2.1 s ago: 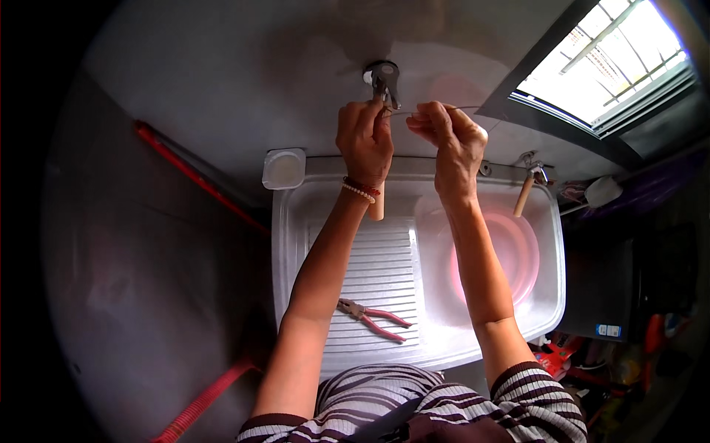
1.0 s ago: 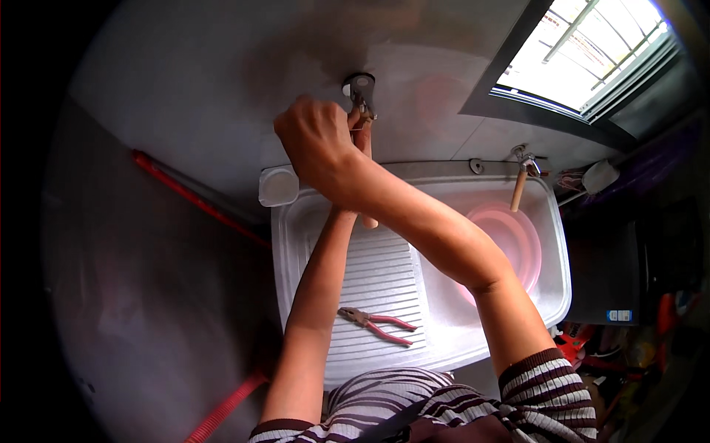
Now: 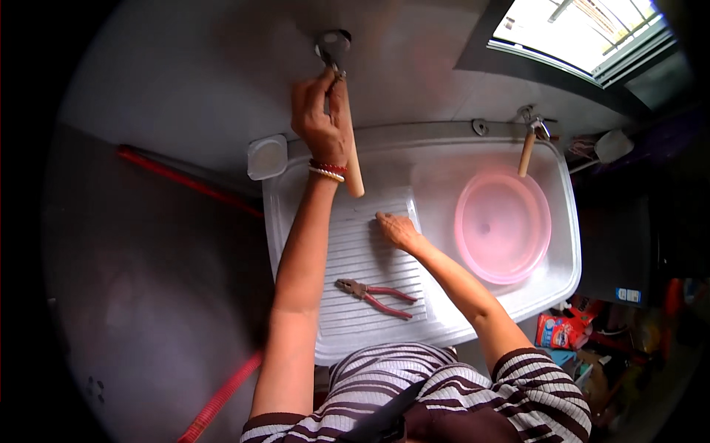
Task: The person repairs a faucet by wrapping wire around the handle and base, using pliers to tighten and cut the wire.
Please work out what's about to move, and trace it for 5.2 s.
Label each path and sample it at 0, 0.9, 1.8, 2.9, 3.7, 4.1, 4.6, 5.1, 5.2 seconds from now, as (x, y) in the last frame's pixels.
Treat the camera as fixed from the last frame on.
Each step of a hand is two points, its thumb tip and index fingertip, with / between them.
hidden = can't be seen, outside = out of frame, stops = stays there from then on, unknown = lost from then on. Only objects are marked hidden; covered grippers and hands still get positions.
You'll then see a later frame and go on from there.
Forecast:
left hand: (336, 83)/(333, 70) (342, 82)/(337, 74) (339, 88)/(334, 76) (322, 85)/(322, 79) (331, 81)/(319, 77) (328, 80)/(320, 76) (333, 80)/(322, 74) (324, 82)/(319, 70) (321, 83)/(317, 69)
right hand: (381, 226)/(381, 218) (342, 81)/(331, 56) (346, 83)/(343, 76) (348, 82)/(352, 84) (351, 85)/(351, 85) (349, 87)/(348, 86) (343, 89)/(346, 88) (342, 89)/(345, 74) (349, 88)/(356, 67)

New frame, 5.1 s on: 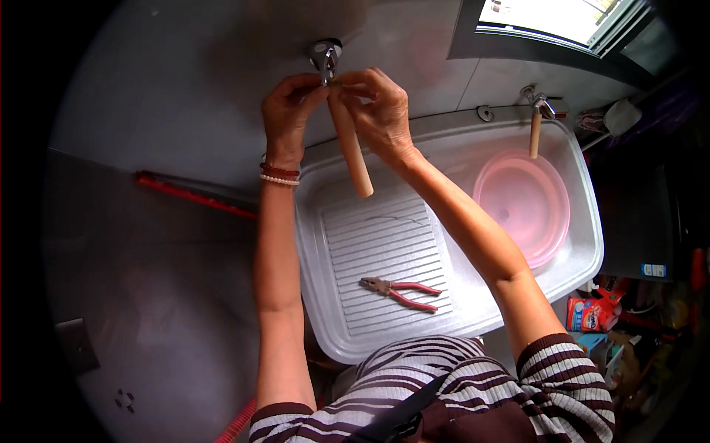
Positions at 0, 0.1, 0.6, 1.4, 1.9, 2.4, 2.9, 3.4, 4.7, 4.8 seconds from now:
red-handled pliers: (396, 290) (396, 290) (393, 290) (403, 277) (440, 171) (402, 81) (380, 80) (371, 81) (364, 85) (365, 84)
left hand: (324, 89)/(318, 78) (321, 91)/(316, 78) (317, 169)/(316, 158) (356, 254)/(359, 250) (433, 219)/(450, 199) (358, 132)/(362, 122) (351, 83)/(365, 84) (351, 76)/(365, 80) (341, 75)/(362, 81) (341, 75)/(361, 81)
right hand: (342, 94)/(342, 79) (349, 92)/(352, 71) (420, 303)/(417, 278) (421, 299)/(414, 292) (482, 199)/(476, 186) (471, 98)/(467, 69) (454, 88)/(454, 63) (439, 90)/(445, 74) (434, 86)/(402, 46) (440, 82)/(406, 43)

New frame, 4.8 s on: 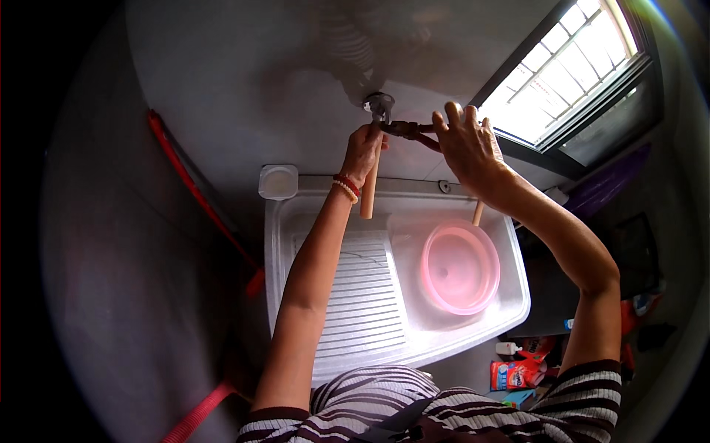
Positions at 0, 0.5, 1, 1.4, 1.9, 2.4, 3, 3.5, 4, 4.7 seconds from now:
left hand: (380, 124)/(386, 134) (391, 128)/(383, 136) (388, 128)/(377, 135) (384, 132)/(374, 136) (381, 135)/(372, 138) (380, 146)/(377, 150) (416, 119)/(416, 141) (425, 114)/(424, 128) (415, 107)/(427, 114) (422, 130)/(439, 130)
right hand: (453, 148)/(443, 120) (449, 143)/(454, 122) (436, 148)/(457, 141) (434, 151)/(458, 160) (430, 151)/(441, 181) (429, 148)/(440, 181) (443, 179)/(460, 155) (456, 155)/(460, 134) (468, 135)/(458, 128) (463, 164)/(456, 161)

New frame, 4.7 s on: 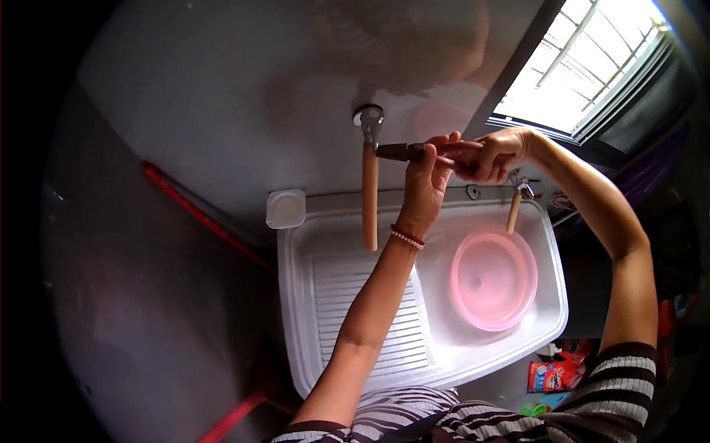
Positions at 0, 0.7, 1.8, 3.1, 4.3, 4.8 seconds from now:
red-handled pliers: (424, 154) (424, 152) (412, 153) (406, 163) (408, 183) (405, 186)
left hand: (427, 144)/(451, 140) (428, 140)/(443, 137) (381, 174)/(374, 157) (379, 175)/(374, 156) (384, 166)/(379, 149) (377, 173)/(374, 164)
right hand: (483, 181)/(475, 176) (465, 159)/(457, 123) (427, 156)/(434, 125) (412, 172)/(427, 143) (417, 221)/(425, 231) (422, 215)/(413, 232)

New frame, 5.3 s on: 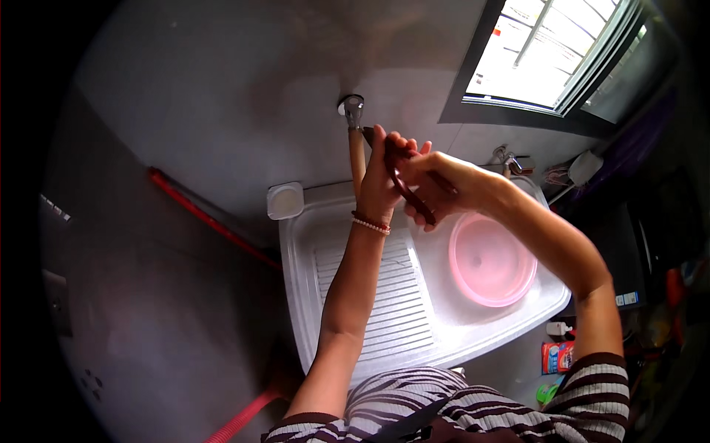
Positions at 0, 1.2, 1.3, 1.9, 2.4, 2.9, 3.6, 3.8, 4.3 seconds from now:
red-handled pliers: (393, 155) (409, 130) (412, 133) (395, 170) (377, 173) (403, 295) (378, 323) (381, 320) (422, 214)
left hand: (373, 128)/(395, 145) (372, 152)/(359, 133) (371, 152)/(359, 134) (362, 158)/(355, 140) (357, 145)/(359, 139) (355, 138)/(356, 137) (347, 139)/(344, 132) (349, 150)/(344, 135) (389, 204)/(392, 194)
right hand: (401, 179)/(400, 200) (463, 133)/(445, 125) (464, 139)/(445, 133) (432, 212)/(399, 202) (402, 228)/(363, 207) (416, 325)/(407, 312) (399, 338)/(396, 319) (399, 336)/(400, 315) (422, 254)/(441, 218)

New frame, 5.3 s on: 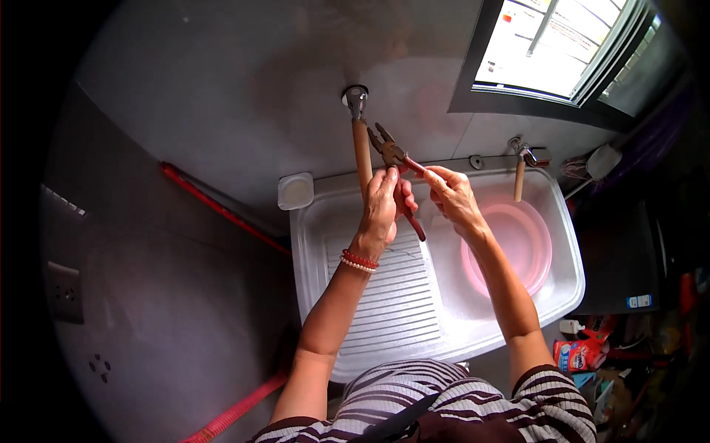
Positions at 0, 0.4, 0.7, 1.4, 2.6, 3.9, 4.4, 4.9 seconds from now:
red-handled pliers: (401, 165) (399, 147) (404, 147) (405, 136) (406, 133) (408, 120) (408, 119) (408, 127)
left hand: (391, 168)/(406, 171) (394, 153)/(408, 154) (400, 150)/(414, 147) (402, 144)/(419, 142) (404, 113)/(427, 99) (416, 92)/(424, 108) (403, 98)/(406, 112) (411, 106)/(412, 121)
right hand: (425, 174)/(417, 178) (423, 154)/(426, 150) (431, 197)/(429, 131) (440, 160)/(434, 116) (456, 152)/(434, 112) (467, 138)/(431, 124) (461, 127)/(452, 106) (463, 148)/(462, 143)

